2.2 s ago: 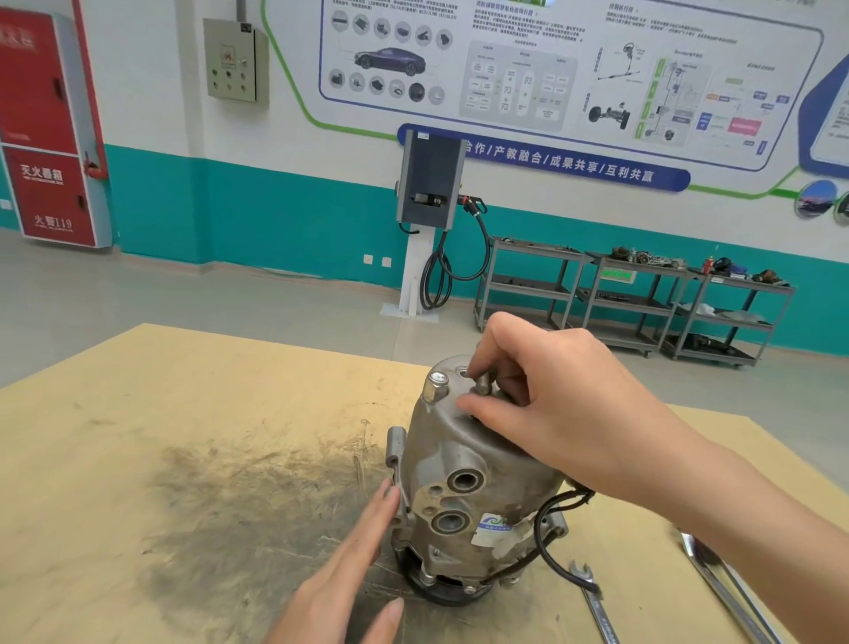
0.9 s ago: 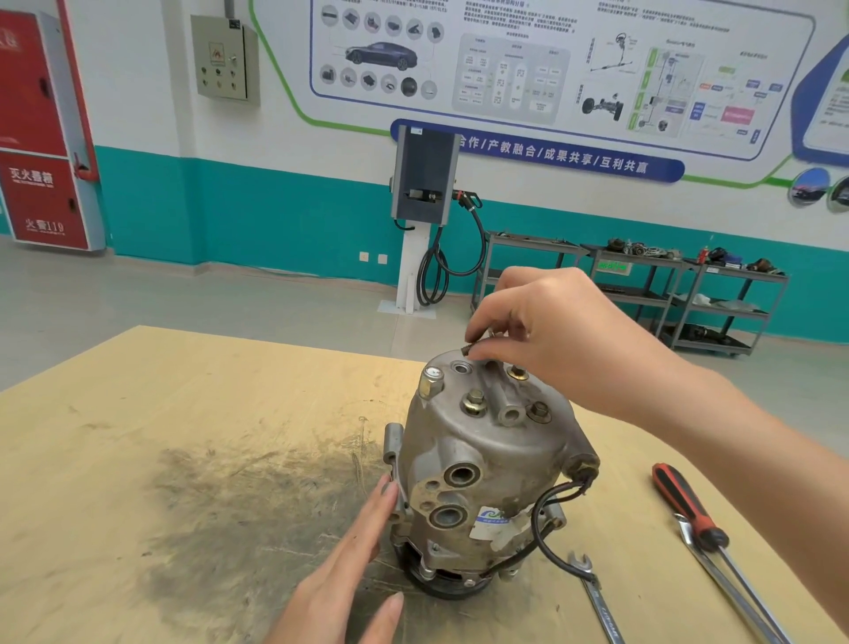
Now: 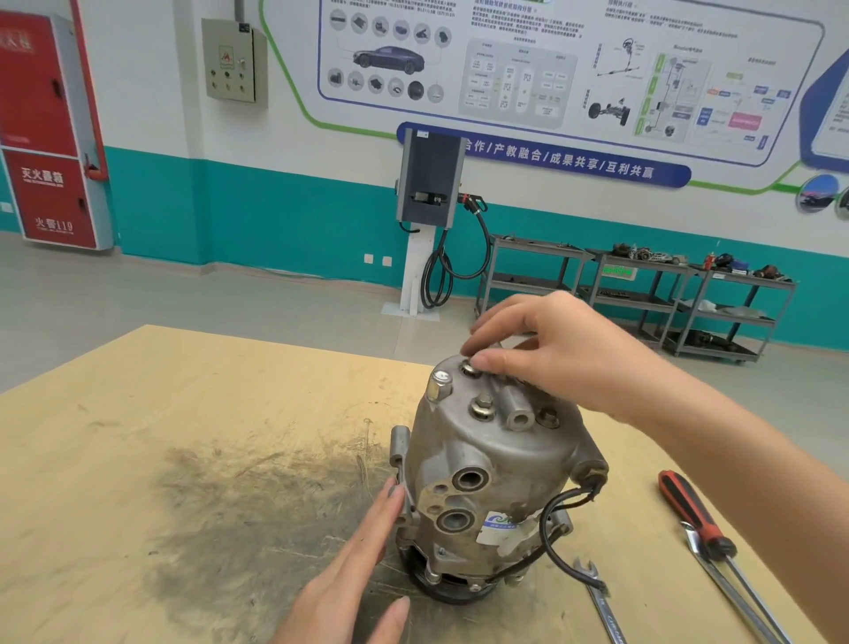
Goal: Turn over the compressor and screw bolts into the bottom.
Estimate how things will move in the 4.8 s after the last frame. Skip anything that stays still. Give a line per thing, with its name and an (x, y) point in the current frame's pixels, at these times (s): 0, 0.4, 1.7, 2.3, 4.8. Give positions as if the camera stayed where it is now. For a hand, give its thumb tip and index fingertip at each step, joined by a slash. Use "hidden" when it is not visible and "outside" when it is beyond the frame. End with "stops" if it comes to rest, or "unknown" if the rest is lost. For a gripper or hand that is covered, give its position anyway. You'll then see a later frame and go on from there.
hex bolt with brass washer: (471, 367) (468, 368) (490, 427) stops
left hand: (417, 608)/(390, 490) (417, 606)/(396, 490) (362, 566)/(383, 518) (366, 560)/(395, 521) unknown
right hand: (463, 356)/(452, 351) (446, 353)/(462, 337) (521, 362)/(470, 310) (527, 351)/(495, 353) unknown

